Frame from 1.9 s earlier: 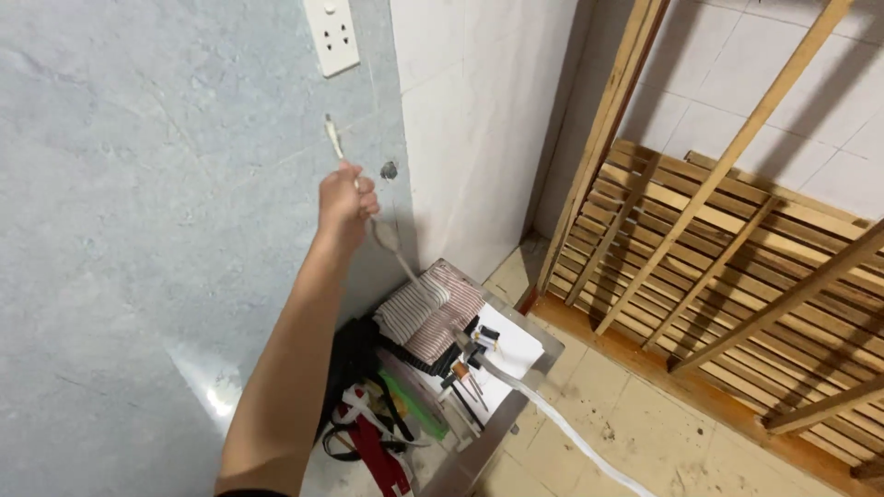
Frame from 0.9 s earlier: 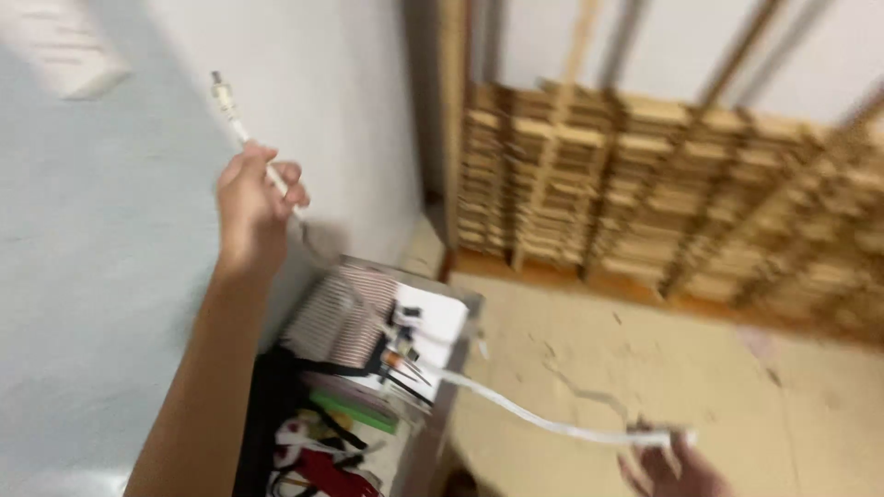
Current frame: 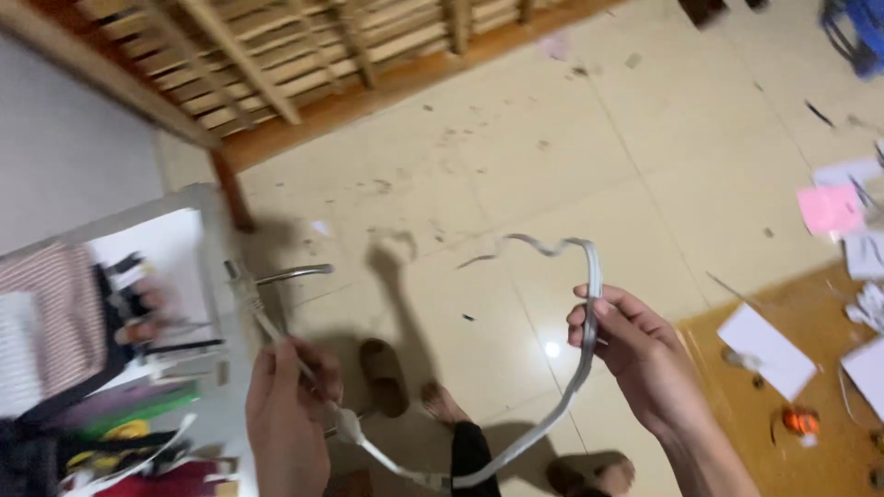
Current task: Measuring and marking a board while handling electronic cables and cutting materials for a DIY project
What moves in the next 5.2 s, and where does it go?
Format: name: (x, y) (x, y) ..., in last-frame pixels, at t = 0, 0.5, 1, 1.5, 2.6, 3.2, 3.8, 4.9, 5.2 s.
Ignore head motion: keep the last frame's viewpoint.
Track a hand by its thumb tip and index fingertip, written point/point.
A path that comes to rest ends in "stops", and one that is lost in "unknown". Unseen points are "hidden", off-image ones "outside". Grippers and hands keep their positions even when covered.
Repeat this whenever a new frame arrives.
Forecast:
white power cord with plug: (345, 421) (847, 429) outside outside outside outside outside outside outside
long white LED strip with black taped end: (593, 297) outside outside outside outside outside outside outside outside
left hand: (279, 345)/(303, 358) (827, 349)/(829, 364) outside outside outside outside outside outside outside
right hand: (596, 307)/(575, 298) outside outside outside outside outside outside outside outside

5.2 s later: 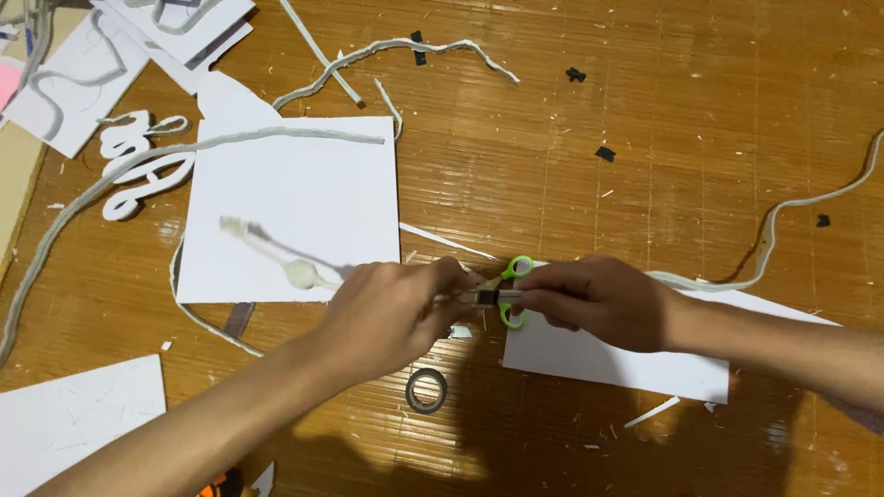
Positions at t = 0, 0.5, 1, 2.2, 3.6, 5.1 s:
white power cord with plug: (301, 273) (150, 315) (47, 272) (113, 266) stops
long white LED strip with black taped end: (753, 280) (775, 270) (779, 269) (767, 277) (832, 307) (745, 300)
left hand: (459, 310)/(460, 292) (318, 284)/(308, 264) (185, 254)/(201, 244) (222, 287)/(230, 278) (410, 356)/(420, 304) (388, 326)/(395, 304)
right hand: (527, 293)/(515, 309) (567, 282)/(561, 305) (571, 280)/(561, 304) (558, 268)/(548, 268) (625, 297)/(619, 280) (616, 290)/(606, 282)

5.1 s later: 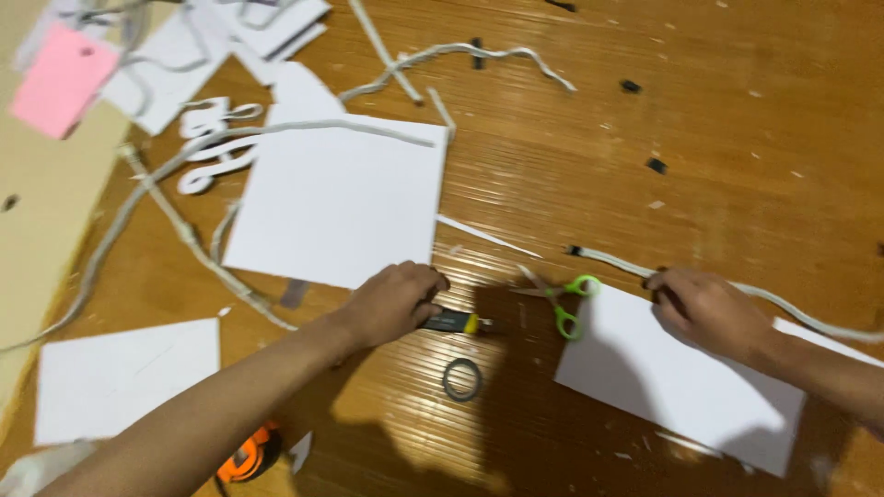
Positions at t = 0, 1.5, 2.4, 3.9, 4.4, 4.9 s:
long white LED strip with black taped end: (801, 318) (663, 293) (648, 287) (882, 332) stops
orange pencil: (358, 345) (358, 345) (358, 345) (377, 311) (510, 301) (668, 321)
left hand: (433, 310)/(441, 290) (212, 388)/(204, 378) (225, 361)/(221, 358) (363, 348)/(355, 333) (494, 332)/(484, 314) (660, 349)/(657, 340)
right hand: (662, 297)/(651, 289) (540, 258)/(535, 254) (527, 249)/(535, 248) (668, 268)/(680, 267) (645, 299)/(650, 298) (696, 337)/(691, 328)

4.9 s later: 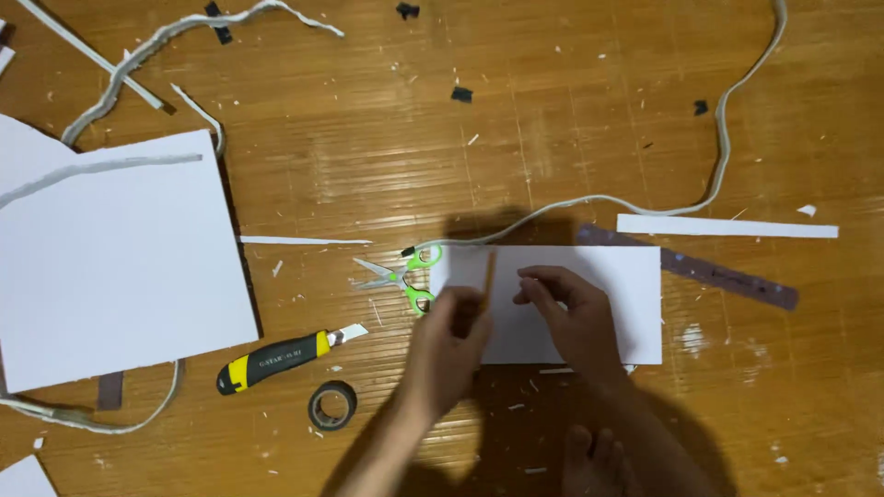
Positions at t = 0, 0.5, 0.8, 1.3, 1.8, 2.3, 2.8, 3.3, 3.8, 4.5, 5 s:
long white LED strip with black taped end: (704, 204) (704, 204) (704, 204) (704, 204) (700, 196) (724, 201) (775, 203) (781, 196) (754, 195) (656, 201) (667, 201)
orange pencil: (489, 283) (599, 307) (671, 286) (610, 274) (579, 214) (504, 254) (569, 226) (607, 223) (605, 255) (602, 325) (624, 338)
small rectangular white foam board: (546, 305) (546, 305) (544, 311) (476, 304) stops
left hand: (488, 317)/(486, 306) (498, 299)/(495, 291) (459, 284)/(440, 255) (446, 264)/(419, 214) (414, 259)/(394, 228) (451, 251)/(442, 235) (482, 162)/(475, 157) (483, 135)/(475, 138) (483, 159)/(503, 167) (447, 251)/(471, 252) (466, 261)/(488, 260)
right hand: (527, 285)/(523, 275) (575, 275)/(579, 264) (663, 277)/(676, 256) (599, 258)/(600, 240) (548, 213)/(544, 195) (467, 258)/(459, 235) (534, 216)/(527, 195) (565, 202)/(567, 184) (555, 237)/(538, 235) (498, 306)/(466, 312) (515, 319)/(485, 331)

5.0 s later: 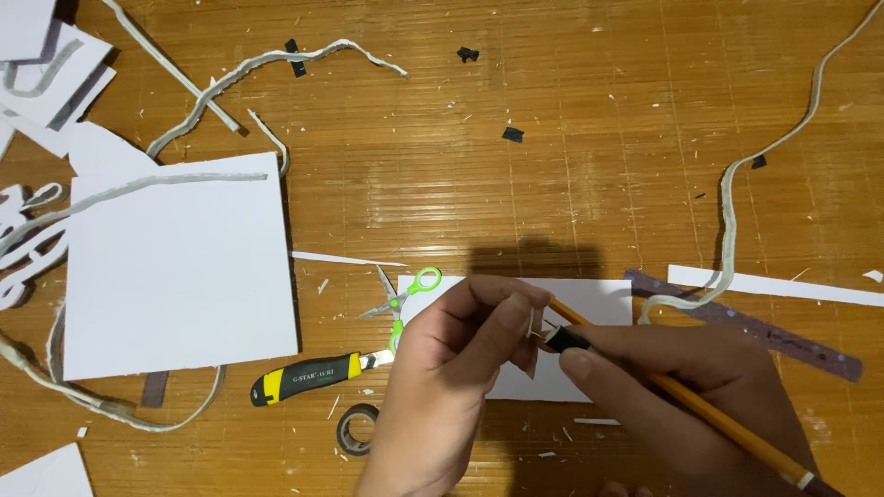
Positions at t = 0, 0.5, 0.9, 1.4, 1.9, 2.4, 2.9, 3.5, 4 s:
long white LED strip with black taped end: (728, 255) (766, 248) (828, 245) (845, 280) (811, 377) stops
orange pencil: (687, 398) (704, 395) (666, 353) (657, 252) (610, 274) (603, 292) (593, 402) (683, 408) (742, 316)
small two-pin connector: (536, 326) (555, 322) (552, 296) (401, 269) (392, 273) hidden hidden hidden hidden
left hand: (526, 302)/(546, 303) (546, 298)/(558, 302) (538, 285)/(550, 285) (391, 265)/(403, 272) (397, 283)/(392, 267) (312, 293)/(312, 277) (352, 355)/(344, 339) (276, 441)/(286, 408) (248, 496)/(247, 453)
right hand: (570, 365)/(535, 373) (592, 363)/(556, 355) (575, 326)/(549, 327) (608, 244)/(597, 228) (567, 273)/(565, 253) (569, 299)/(562, 275) (568, 408)/(555, 401) (656, 408)/(648, 405) (709, 310)/(703, 292)

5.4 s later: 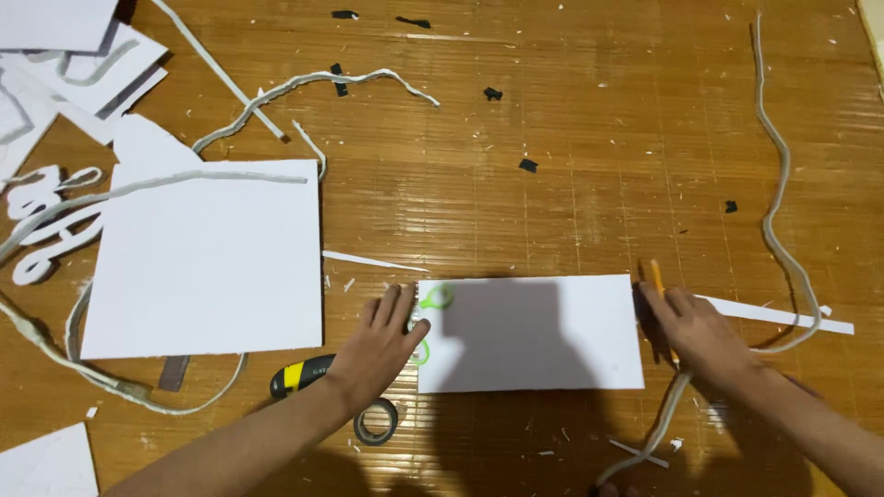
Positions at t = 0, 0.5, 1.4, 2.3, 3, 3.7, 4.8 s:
orange pencil: (660, 293) (671, 332) (699, 296) hidden (839, 348) outside (592, 276)
green-handled scissors: (423, 312) (396, 300) (342, 240) stops
dark purple ruler: (649, 315) (723, 359) (704, 358) (697, 382) (780, 377) (835, 403) (678, 360)
small rectangular white foam board: (529, 333) (529, 333) (525, 333) (548, 301) (570, 302) (595, 483) (486, 326)
left hand: (388, 348)/(418, 325) (370, 333)/(383, 325) (431, 357)/(416, 343) (448, 319)/(427, 327) (425, 350)/(441, 339) (440, 460)/(472, 456) (412, 347)/(399, 344)
right hand: (666, 335)/(645, 284) (656, 340)/(650, 311) (685, 317)/(689, 259) (663, 303)/(668, 291) (804, 303)/(798, 286) (879, 328)/outside (543, 265)/(554, 286)

